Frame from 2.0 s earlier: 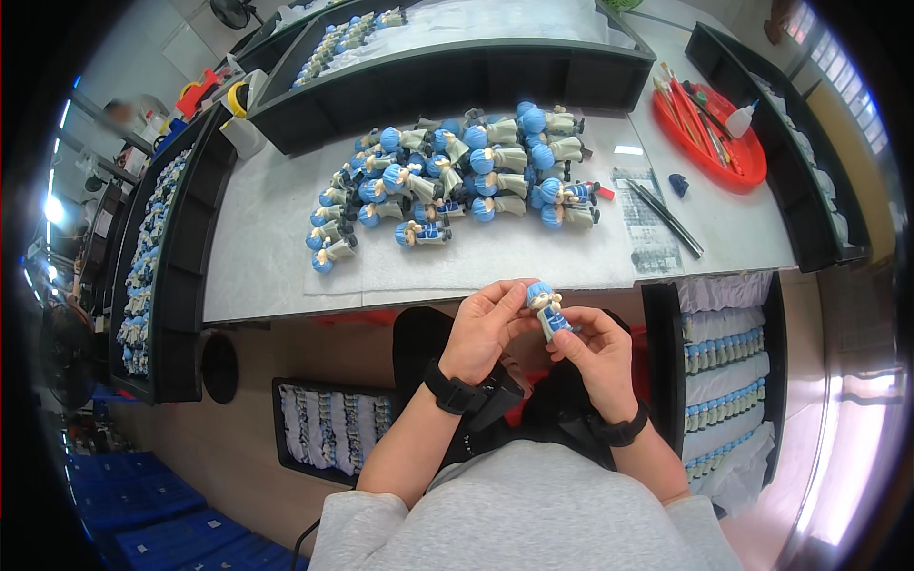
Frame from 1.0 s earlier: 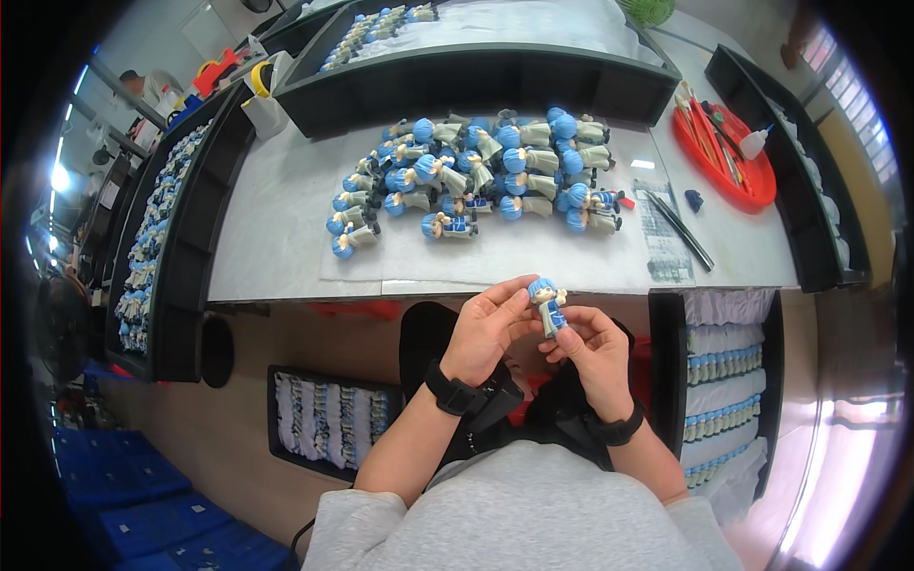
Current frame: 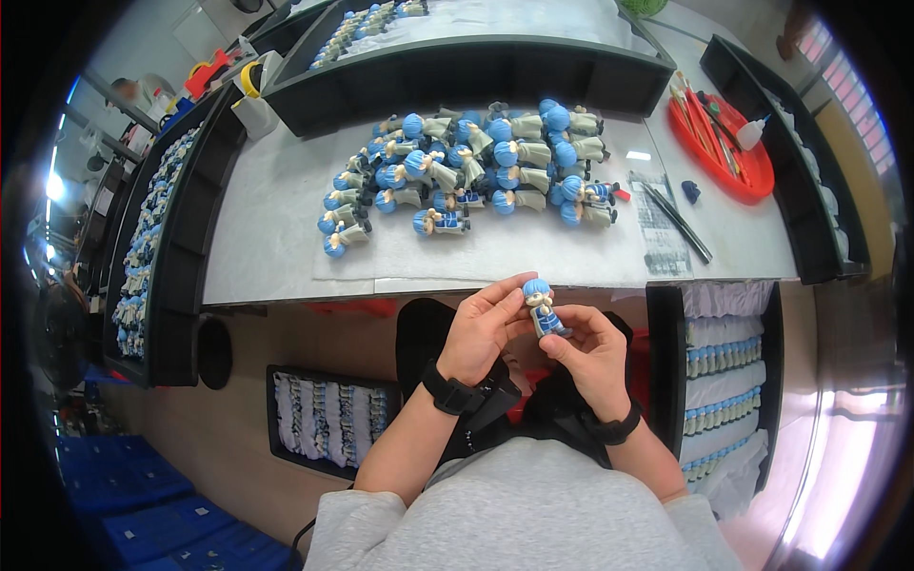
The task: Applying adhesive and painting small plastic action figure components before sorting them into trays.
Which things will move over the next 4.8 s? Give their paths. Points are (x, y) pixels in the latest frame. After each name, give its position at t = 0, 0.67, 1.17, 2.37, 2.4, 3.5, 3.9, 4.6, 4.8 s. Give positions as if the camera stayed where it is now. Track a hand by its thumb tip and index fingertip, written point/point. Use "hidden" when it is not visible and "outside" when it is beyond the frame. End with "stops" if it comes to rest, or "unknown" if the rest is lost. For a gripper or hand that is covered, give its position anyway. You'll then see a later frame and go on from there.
blue-haired action figure: (543, 308) (548, 309) (549, 306) (556, 325) (556, 325) (552, 313) (542, 278) (557, 270) (559, 269)
right hand: (546, 340)/(553, 312) (562, 330)/(560, 310) (559, 331)/(559, 311) (576, 332)/(571, 312) (575, 332)/(571, 312) (618, 387)/(625, 367) (619, 461)/(611, 455) (584, 469)/(578, 468) (585, 474)/(579, 474)

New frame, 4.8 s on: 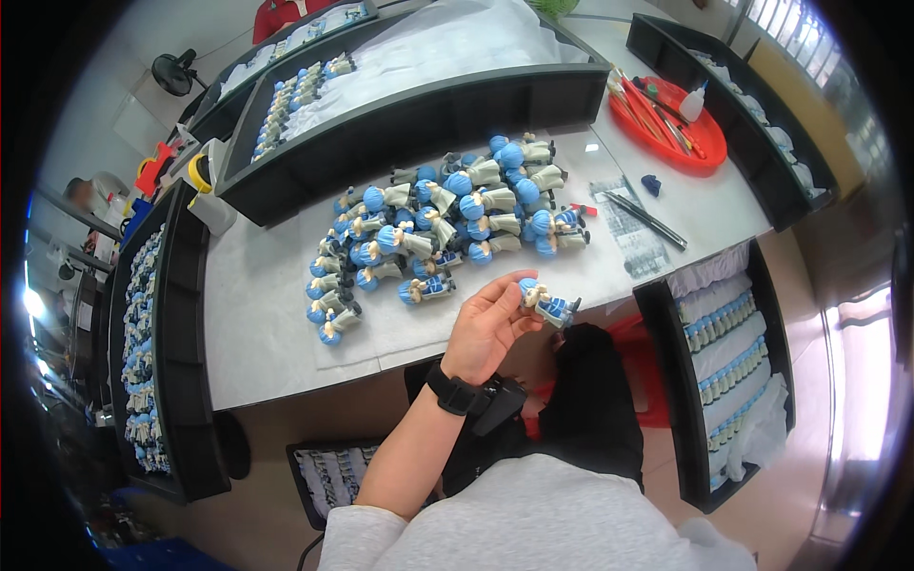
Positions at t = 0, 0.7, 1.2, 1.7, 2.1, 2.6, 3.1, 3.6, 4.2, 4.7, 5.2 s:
blue-haired action figure: (547, 303) (545, 304) (553, 300) (545, 298) (555, 285) (564, 284) stops
white glue bottle with blue tip: (693, 104) (693, 104) (693, 104) (691, 105) (707, 102) (704, 200) (622, 319) (622, 317) (626, 312) (632, 305) (631, 298)
left hand: (510, 285)/(533, 272) (509, 287)/(532, 273) (522, 299)/(529, 277) (536, 324)/(528, 286) (540, 299)/(537, 268) (547, 298)/(543, 267) (555, 304)/(545, 270) stops
right hand: (621, 468)/(616, 469) (619, 484)/(618, 489) (682, 400)/(678, 398) (691, 106)/(703, 100) (706, 98)/(713, 97) (706, 197)/(697, 179) (621, 335)/(615, 308) (622, 334)/(618, 305) (624, 328)/(622, 301) (632, 321)/(629, 295) (636, 310)/(633, 287)

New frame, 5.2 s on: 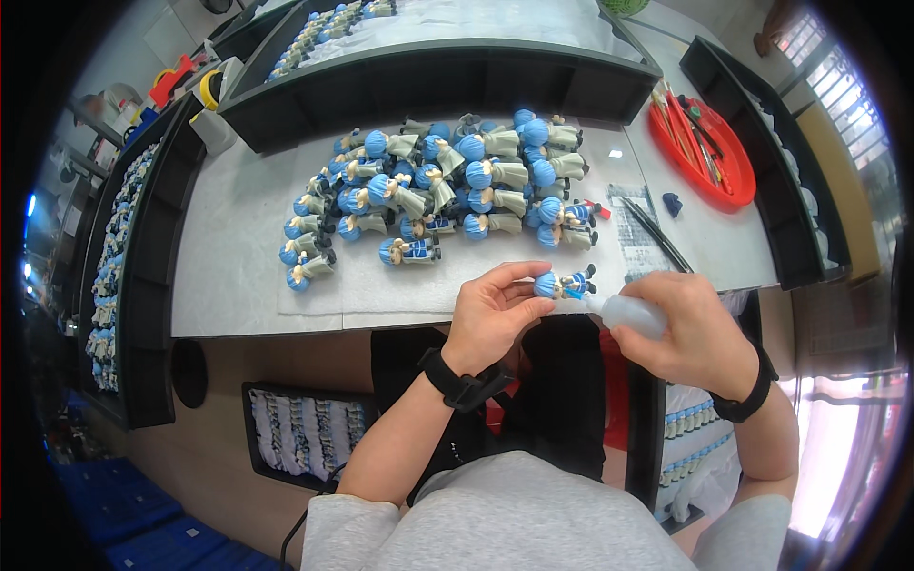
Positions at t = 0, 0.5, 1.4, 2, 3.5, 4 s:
blue-haired action figure: (564, 285) (566, 283) (557, 270) (565, 247) (530, 265) (542, 257)
white glue bottle with blue tip: (628, 315) (631, 315) (678, 295) (722, 274) (736, 154) (746, 148)
left hand: (550, 306)/(550, 265) (551, 302)/(549, 265) (518, 263)/(536, 254) (526, 258)/(546, 245) (505, 269)/(522, 253) (510, 263)/(530, 248)
right hand: (632, 330)/(634, 304) (629, 331)/(631, 308) (681, 304)/(665, 273) (734, 273)/(715, 256) (733, 154)/(744, 156) (696, 171)/(700, 167)

